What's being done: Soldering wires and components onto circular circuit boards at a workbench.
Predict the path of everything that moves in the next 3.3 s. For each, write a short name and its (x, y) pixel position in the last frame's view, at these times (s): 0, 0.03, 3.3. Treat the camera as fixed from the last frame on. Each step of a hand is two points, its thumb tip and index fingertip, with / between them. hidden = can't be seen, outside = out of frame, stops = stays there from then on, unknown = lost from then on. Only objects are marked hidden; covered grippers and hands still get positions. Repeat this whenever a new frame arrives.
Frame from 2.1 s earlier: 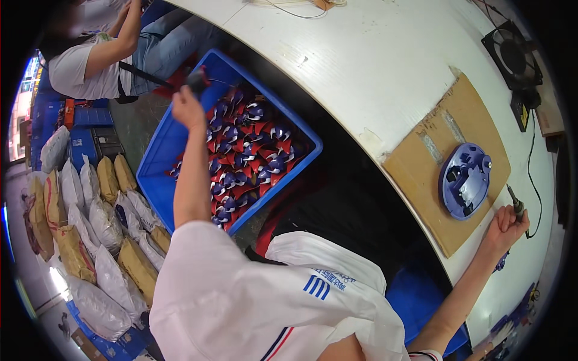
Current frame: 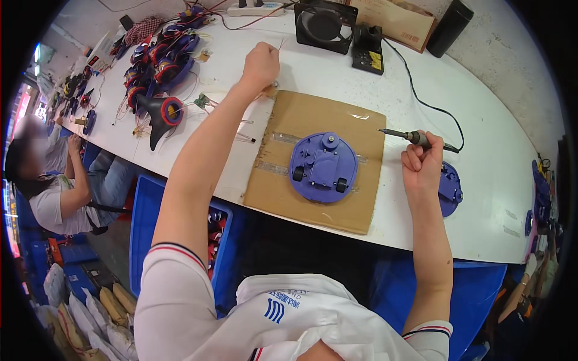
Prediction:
soldering iron: (418, 138) (418, 139) (378, 163)
wire harness with small circuit boards: (233, 110) (235, 111) (247, 134)
left hand: (270, 60)/(264, 60) (271, 61)/(268, 61) (297, 195)/(300, 198)
right hand: (429, 134)/(421, 133) (429, 134)/(420, 133) (394, 149)/(379, 148)

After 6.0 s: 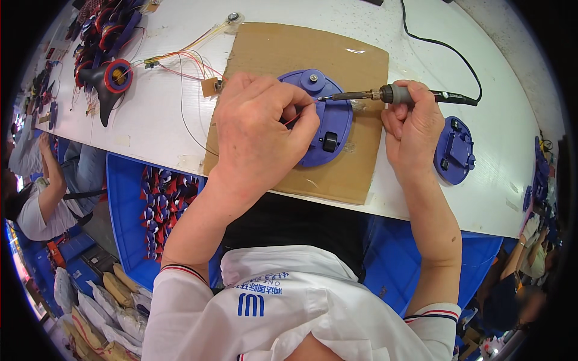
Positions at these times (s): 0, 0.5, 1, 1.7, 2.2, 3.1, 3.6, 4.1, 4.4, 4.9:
soldering iron: hidden (398, 93) (402, 94) (412, 86) (422, 88) (422, 87) (418, 89) (432, 81) (482, 46) (456, 74)
round purple wheeled base: (314, 118) (314, 118) (314, 118) (314, 118) (243, 80) (207, 88) (120, 65) (107, 64) (98, 63) (98, 63)
round purple wheeled base: (454, 150) (454, 150) (454, 150) (454, 150) (454, 150) (454, 150) (454, 150) (454, 150) (439, 156) (302, 91)
black, red and purple toy shell: (109, 84) (109, 84) (109, 84) (109, 84) (109, 84) (148, 79) (100, 76) (87, 76) (76, 76) (76, 76)
wire harness with small circuit boards: (197, 70) (198, 69) (198, 69) (192, 61) (192, 61) (101, 95) (147, 48) (144, 27) (143, 10) (143, 10)
left hand: (299, 106)/(301, 113) (302, 105)/(304, 112) (302, 104)/(303, 113) (317, 126)/(312, 78) (217, 88)/(215, 59) (208, 80)/(120, 72) (127, 76)/(77, 89) (146, 43)/(110, 34) (444, 183)/(454, 130) (323, 127)/(263, 60)

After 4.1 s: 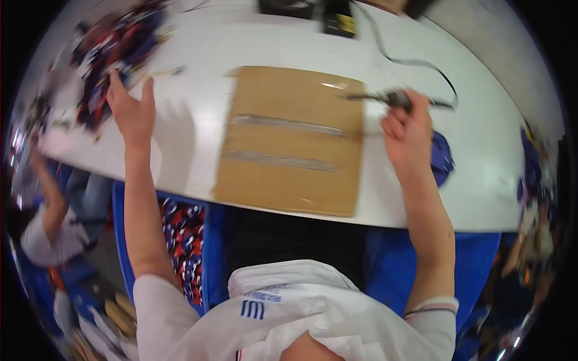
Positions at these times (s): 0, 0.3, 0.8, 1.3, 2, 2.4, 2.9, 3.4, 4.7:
soldering iron: (399, 99) (437, 58) (418, 89) (405, 99) (418, 80) (417, 80) (411, 90) (402, 91) (397, 95)
round purple wheeled base: (439, 159) (417, 165) (288, 125) (294, 141) (289, 142) stops
black, red and purple toy shell: hidden hidden hidden hidden hidden hidden hidden (135, 217) (126, 126)
wire harness with small circuit boards: (152, 70) (153, 56) (153, 56) (153, 56) hidden hidden hidden hidden hidden
wire harness with small circuit boards: hidden hidden hidden hidden hidden hidden hidden (146, 208) (197, 95)
left hand: (150, 82)/(118, 71) (423, 188)/(427, 139) (308, 153)/(254, 101) (311, 180)/(273, 106) (162, 269)/(157, 272) (217, 283)/(213, 288) (184, 199)/(172, 193) (140, 221)/(138, 219) (193, 113)/(200, 106)
right hand: (409, 91)/(402, 94) (450, 56)/(438, 59) (430, 85)/(417, 85) (417, 95)/(405, 94) (420, 81)/(416, 83) (422, 83)/(420, 87) (417, 87)/(412, 92) (411, 88)/(402, 92) (409, 92)/(402, 97)

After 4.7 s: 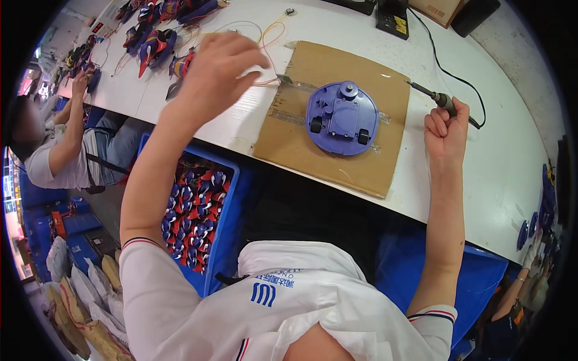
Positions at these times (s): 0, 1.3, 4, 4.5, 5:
wire harness with small circuit boards: (260, 56) (245, 62) (274, 97) stops
left hand: (252, 72)/(262, 66) (255, 81)/(257, 75) (340, 115)/(347, 116) stops
right hand: (454, 100)/(447, 103) (446, 96)/(434, 94) unknown

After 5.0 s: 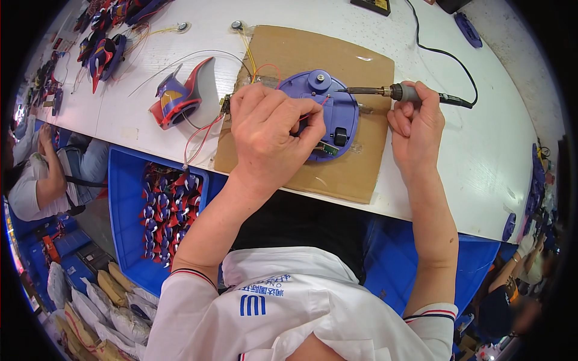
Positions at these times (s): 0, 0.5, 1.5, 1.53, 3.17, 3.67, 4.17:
soldering iron: hidden (410, 90) (411, 91) (412, 93) (386, 111) stops
wire harness with small circuit boards: (227, 103) (225, 103) (240, 96) (241, 97) (234, 103) stops
left hand: (307, 113)/(313, 117) (306, 157)/(312, 148) (159, 38)/(147, 45) (158, 33)/(147, 39) (283, 154)/(285, 157) stops

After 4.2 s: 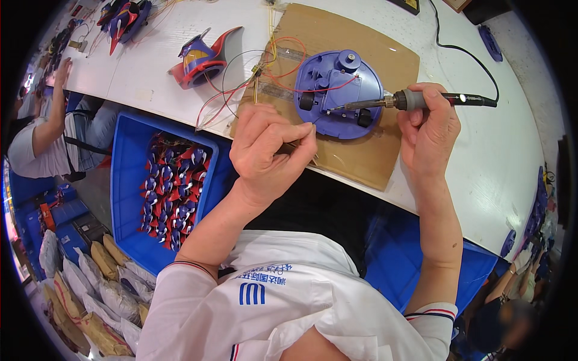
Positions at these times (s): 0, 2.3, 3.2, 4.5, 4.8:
soldering iron: (411, 100) (431, 89) (432, 89) (413, 95) (410, 97)
wire harness with small circuit boards: (256, 70) (255, 64) (259, 72) (249, 95) (251, 93)
left hand: (303, 129)/(305, 131) (296, 167)/(306, 162) (228, 129)/(238, 122) (303, 104)/(312, 93) (299, 129)/(301, 115)
right hand: (430, 88)/(414, 85) (448, 84)/(429, 77) (446, 82)/(429, 77) (431, 84)/(415, 83) (429, 85)/(413, 84)

